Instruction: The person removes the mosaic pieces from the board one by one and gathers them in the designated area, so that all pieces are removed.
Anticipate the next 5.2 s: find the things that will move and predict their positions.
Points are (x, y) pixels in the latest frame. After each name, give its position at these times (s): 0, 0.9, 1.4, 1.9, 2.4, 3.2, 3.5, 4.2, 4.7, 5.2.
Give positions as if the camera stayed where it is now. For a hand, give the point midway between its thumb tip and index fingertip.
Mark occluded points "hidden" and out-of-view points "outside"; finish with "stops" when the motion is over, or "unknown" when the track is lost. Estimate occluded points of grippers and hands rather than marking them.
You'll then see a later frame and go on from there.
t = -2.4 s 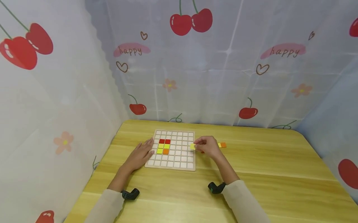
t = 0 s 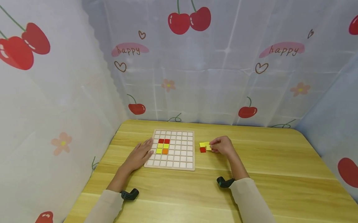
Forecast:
right hand: (212, 146) (212, 146) (211, 144) (206, 141) (200, 143) (186, 145) (180, 147) (172, 143) (170, 141) (169, 141)

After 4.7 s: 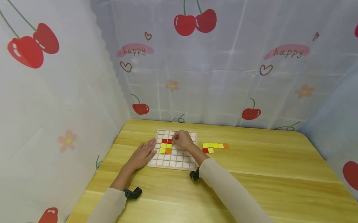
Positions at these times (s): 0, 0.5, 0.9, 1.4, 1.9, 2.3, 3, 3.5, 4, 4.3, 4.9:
red square tile: (169, 141) (169, 141) (170, 142) (170, 141) (171, 142) (174, 143) (179, 147) (184, 149) (188, 149) (191, 150) (200, 146)
right hand: (173, 141) (172, 141) (172, 141) (172, 140) (174, 140) (176, 142) (181, 147) (186, 148) (191, 149) (194, 149) (202, 145)

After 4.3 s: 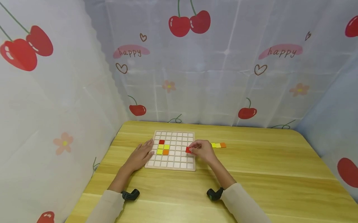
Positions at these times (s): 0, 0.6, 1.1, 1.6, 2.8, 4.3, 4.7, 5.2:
red square tile: (189, 150) (197, 146) (202, 144) (209, 145) (214, 149) stops
right hand: (191, 149) (199, 145) (206, 143) (212, 143) (218, 147) (210, 143) (202, 145) (190, 147)

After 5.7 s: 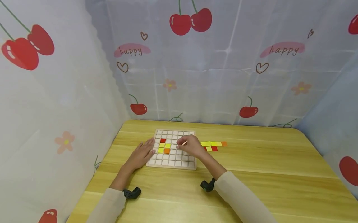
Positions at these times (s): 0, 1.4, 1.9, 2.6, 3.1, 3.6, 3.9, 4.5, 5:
bright yellow square tile: (168, 146) (168, 146) (168, 146) (167, 146) (168, 146) (171, 147) (176, 148) (182, 150) (189, 152)
right hand: (179, 146) (170, 146) (170, 145) (170, 145) (170, 144) (174, 145) (178, 147) (184, 149) (191, 150)

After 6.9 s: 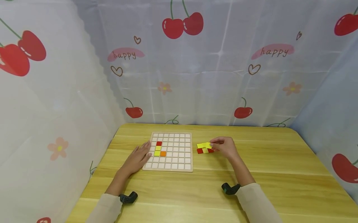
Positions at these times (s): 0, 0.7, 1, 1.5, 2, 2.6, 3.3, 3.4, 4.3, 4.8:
bright yellow square tile: (208, 146) (213, 146) (214, 146) (217, 148) stops
right hand: (212, 143) (217, 143) (218, 143) (220, 145) (220, 146) (220, 146) (219, 143) (218, 143) (205, 143) (190, 148)

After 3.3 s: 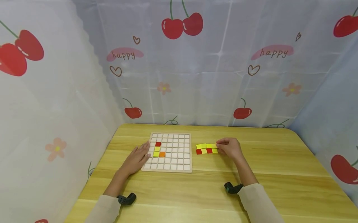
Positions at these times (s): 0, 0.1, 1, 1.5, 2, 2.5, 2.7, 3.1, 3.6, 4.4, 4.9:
right hand: (218, 144) (217, 143) (204, 144) (189, 149) (175, 152) (167, 152) (165, 152) stops

